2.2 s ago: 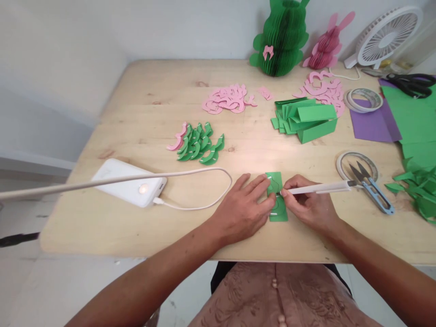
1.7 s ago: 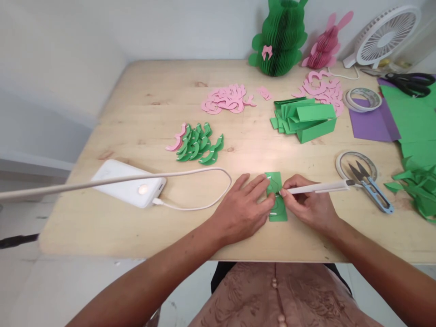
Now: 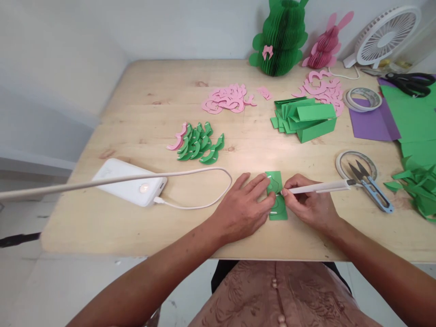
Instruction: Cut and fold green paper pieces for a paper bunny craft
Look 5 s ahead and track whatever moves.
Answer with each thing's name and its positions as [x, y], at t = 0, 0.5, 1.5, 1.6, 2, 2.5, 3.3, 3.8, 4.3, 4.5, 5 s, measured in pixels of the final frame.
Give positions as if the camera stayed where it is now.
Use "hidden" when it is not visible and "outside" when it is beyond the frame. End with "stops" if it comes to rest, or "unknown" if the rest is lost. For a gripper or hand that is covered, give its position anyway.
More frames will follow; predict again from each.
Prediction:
white pen: [315, 188] [315, 188] [315, 187] [314, 187] [316, 187] [316, 187] [320, 194] stops

